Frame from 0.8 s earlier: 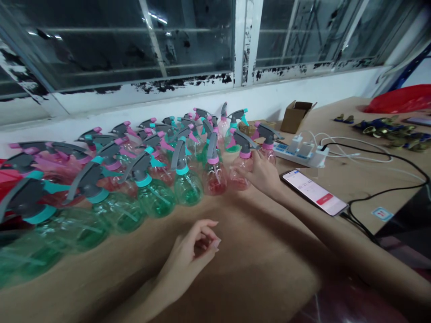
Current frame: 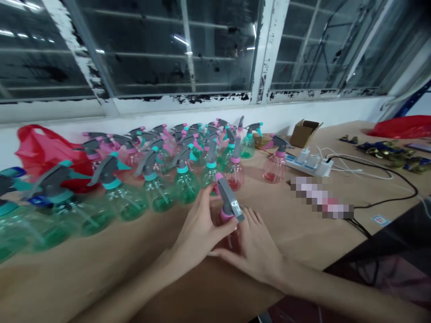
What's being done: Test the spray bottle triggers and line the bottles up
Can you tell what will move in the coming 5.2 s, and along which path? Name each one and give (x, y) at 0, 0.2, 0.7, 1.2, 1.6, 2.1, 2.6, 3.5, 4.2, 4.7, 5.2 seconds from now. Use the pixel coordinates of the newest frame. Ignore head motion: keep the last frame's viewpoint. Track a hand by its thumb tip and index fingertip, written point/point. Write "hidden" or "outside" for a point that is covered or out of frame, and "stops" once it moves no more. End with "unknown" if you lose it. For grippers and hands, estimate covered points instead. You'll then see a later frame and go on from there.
pink spray bottle with grey trigger head: (229, 220) (197, 238) (164, 249) (155, 252) (156, 249) (154, 249) (159, 248) (160, 248) (157, 250) (160, 245) (160, 247)
left hand: (233, 219)/(218, 184) (202, 234)/(193, 197) (168, 233)/(174, 215) (167, 234)/(172, 212) (168, 234)/(174, 213) (171, 223)/(171, 230) (173, 225)/(180, 211) (171, 229)/(179, 214) (168, 232)/(174, 235) (172, 227)/(175, 235) (172, 229)/(175, 231)
right hand: (213, 251)/(225, 215) (190, 267)/(192, 230) (146, 299)/(170, 232) (203, 238)/(202, 219) (199, 236)/(197, 215) stops

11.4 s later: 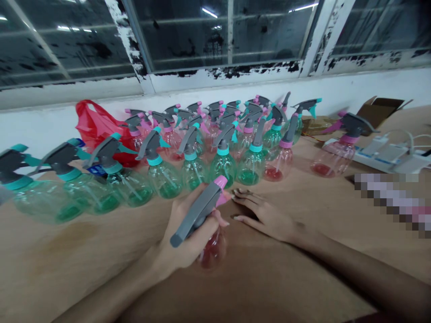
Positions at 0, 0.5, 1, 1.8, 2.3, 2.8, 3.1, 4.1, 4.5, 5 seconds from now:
pink spray bottle with grey trigger head: (207, 230) (222, 226) (279, 199) (331, 163) (315, 147) (308, 143) (309, 148) stops
pink spray bottle with grey trigger head: (340, 147) (340, 147) (340, 147) (340, 147) (340, 147) (340, 147) (340, 147) (337, 182) (275, 203) (228, 211)
left hand: (217, 214)/(226, 213) (231, 206)/(239, 197) (289, 183)/(294, 174) (335, 176)/(316, 146) (280, 200)/(281, 192) (287, 202)/(289, 195) (288, 201)/(289, 196) (327, 195)/(311, 168) (292, 204)/(272, 162) (246, 200)/(244, 177)
right hand: (238, 220)/(232, 199) (242, 223)/(231, 202) (305, 241)/(284, 200) (322, 192)/(330, 164) (308, 163)/(315, 142) (305, 156)/(310, 137) (348, 141)/(346, 142) (325, 200)/(334, 184) (256, 233)/(265, 202) (204, 250)/(224, 205)

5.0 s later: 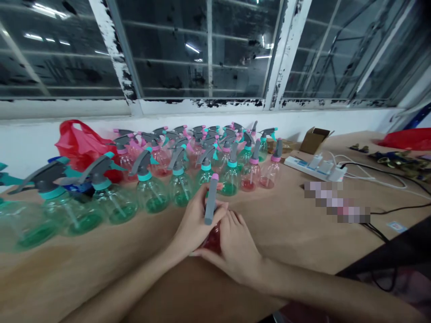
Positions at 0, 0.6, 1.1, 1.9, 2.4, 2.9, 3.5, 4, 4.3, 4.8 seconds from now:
pink spray bottle with grey trigger head: (212, 218) (204, 226) (205, 228) (207, 225) stops
left hand: (226, 206)/(224, 188) (217, 213)/(222, 196) (221, 211)/(223, 218) (221, 210)/(223, 219) (219, 211)/(226, 199) (219, 212)/(227, 218) (219, 209)/(225, 217) (220, 204)/(223, 215) stops
right hand: (192, 254)/(209, 213) (227, 226)/(224, 221) (221, 226)/(216, 216) (223, 227)/(217, 219) (223, 228)/(215, 216) stops

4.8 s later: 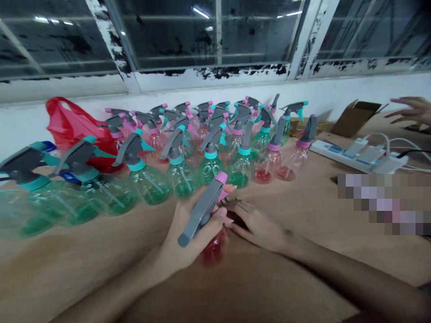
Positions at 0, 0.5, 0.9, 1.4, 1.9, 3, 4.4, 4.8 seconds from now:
left hand: (227, 209)/(231, 223) (227, 213)/(230, 222) (221, 214)/(228, 228) (222, 209)/(228, 212) (223, 209)/(226, 222) (223, 205)/(224, 217) stops

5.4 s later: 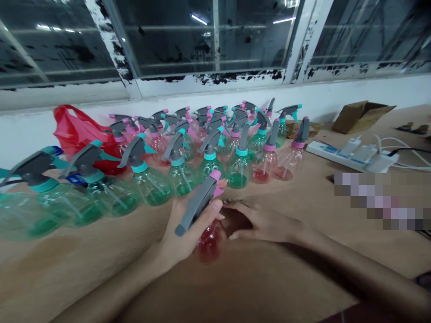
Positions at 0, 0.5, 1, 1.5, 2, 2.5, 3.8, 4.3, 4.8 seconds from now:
pink spray bottle with grey trigger head: (205, 223) (210, 223) (263, 219) (333, 176) (320, 150) (319, 150) (319, 150) hidden hidden
left hand: (220, 200)/(223, 219) (223, 200)/(225, 216) (284, 203)/(276, 183) (276, 226)/(281, 198) (271, 225)/(275, 204) (270, 225)/(274, 204) (180, 231)/(186, 220) outside unknown
right hand: (234, 239)/(223, 206) (218, 270)/(218, 222) (248, 262)/(252, 207) (324, 198)/(328, 178) (316, 164)/(319, 149) (336, 168)/(346, 150) (236, 226)/(230, 218) (69, 282)/(74, 265) outside/(28, 266)

